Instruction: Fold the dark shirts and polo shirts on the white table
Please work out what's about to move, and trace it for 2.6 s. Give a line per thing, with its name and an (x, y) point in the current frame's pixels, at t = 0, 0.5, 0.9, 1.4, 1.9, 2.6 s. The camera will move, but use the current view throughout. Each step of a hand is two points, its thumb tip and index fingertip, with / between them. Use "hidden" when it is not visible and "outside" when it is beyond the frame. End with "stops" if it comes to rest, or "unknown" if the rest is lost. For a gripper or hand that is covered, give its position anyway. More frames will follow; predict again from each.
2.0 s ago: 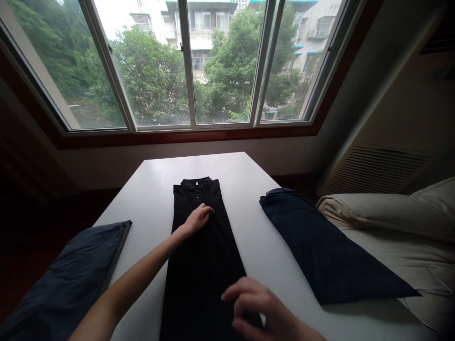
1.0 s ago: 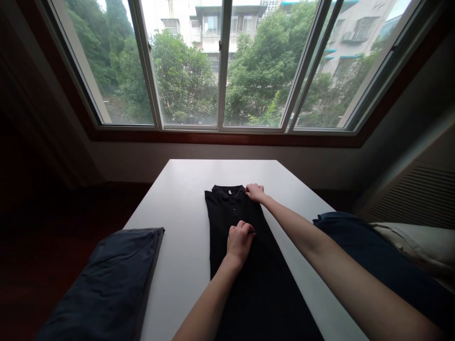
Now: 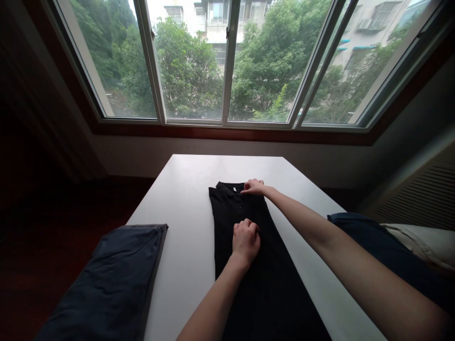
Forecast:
black polo shirt: (262, 258) (261, 256) (262, 267) (273, 335) outside outside
left hand: (255, 233)/(259, 233) (255, 233)/(259, 232) (253, 229)/(259, 229) (263, 282)/(266, 261) outside outside
right hand: (241, 193)/(246, 193) (239, 190)/(242, 191) (244, 202)/(240, 196) outside outside unknown

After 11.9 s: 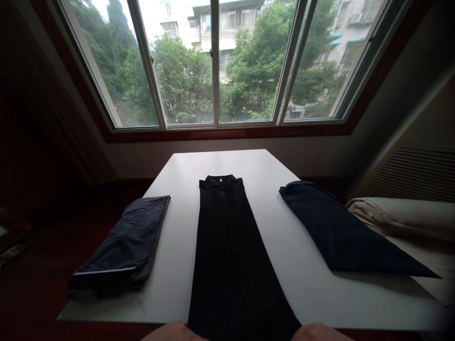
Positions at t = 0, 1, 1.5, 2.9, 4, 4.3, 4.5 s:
black polo shirt: hidden (234, 231) (226, 210) (228, 220) (365, 143) outside outside

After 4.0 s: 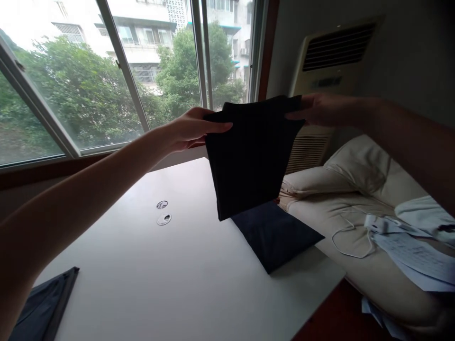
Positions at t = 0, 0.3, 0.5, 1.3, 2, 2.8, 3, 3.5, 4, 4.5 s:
black polo shirt: (250, 156) (323, 200) (354, 215) (271, 222) (273, 232) (256, 214) stops
slate-blue shirt with white stripe: (44, 308) (44, 308) (44, 308) (44, 308) (44, 308) (44, 308) outside outside outside (183, 320)
left hand: (232, 128)/(227, 121) (318, 176)/(313, 171) (344, 185)/(340, 185) (232, 189)/(228, 190) (246, 208)/(241, 195) (105, 292)/(99, 271) outside outside outside outside
right hand: (286, 116)/(276, 113) (362, 147)/(358, 139) (387, 156)/(386, 145) (256, 179)/(256, 176) (240, 193)/(239, 187) (229, 243)/(233, 232) unknown

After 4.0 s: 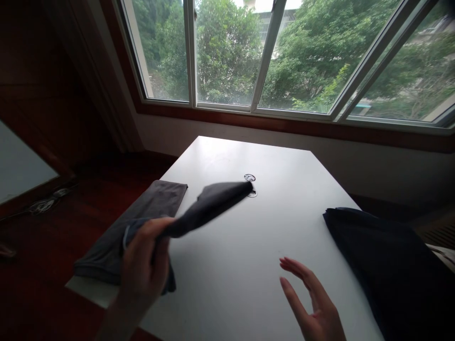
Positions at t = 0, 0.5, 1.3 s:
slate-blue shirt with white stripe: (181, 225) (251, 290) (253, 300)
left hand: (164, 235)/(172, 216) (205, 288)/(231, 284) (201, 299)/(203, 301)
right hand: (284, 282)/(286, 262) (320, 311)/(335, 284) outside

